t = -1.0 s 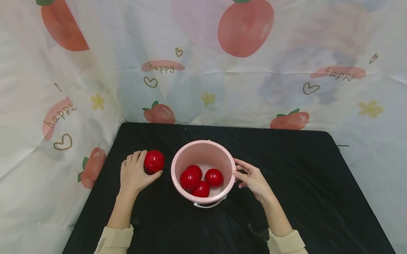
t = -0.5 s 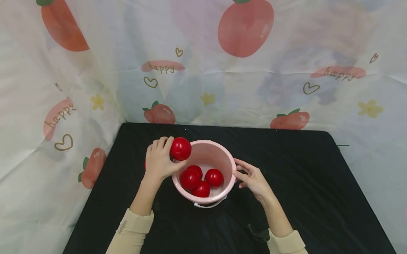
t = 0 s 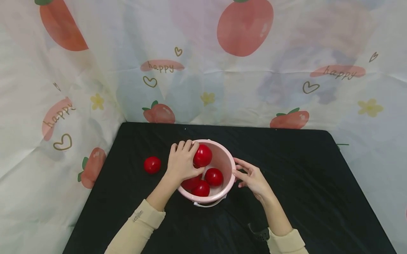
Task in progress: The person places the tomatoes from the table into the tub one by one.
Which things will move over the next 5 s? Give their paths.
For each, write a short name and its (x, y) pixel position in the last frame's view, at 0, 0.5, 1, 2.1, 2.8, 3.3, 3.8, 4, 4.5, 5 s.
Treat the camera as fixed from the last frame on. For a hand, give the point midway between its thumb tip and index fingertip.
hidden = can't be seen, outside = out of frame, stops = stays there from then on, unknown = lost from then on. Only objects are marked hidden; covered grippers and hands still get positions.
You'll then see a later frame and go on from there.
red tomato: (202, 155) (209, 162) (206, 165) (203, 163) stops
red tomato: (152, 165) (152, 165) (152, 165) (152, 165) (152, 165) (153, 164) (153, 164) (153, 163) (163, 144) (192, 150)
left hand: (207, 156) (214, 162) (213, 165) (198, 145) (165, 154) (161, 162) (160, 164) (161, 162) (171, 144) (197, 149)

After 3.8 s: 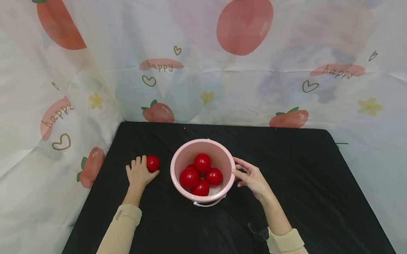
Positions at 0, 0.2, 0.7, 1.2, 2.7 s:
red tomato: (152, 164) (153, 163) (162, 144) (191, 149) (214, 185)
left hand: (160, 163) (161, 162) (170, 143) (196, 149) (219, 184)

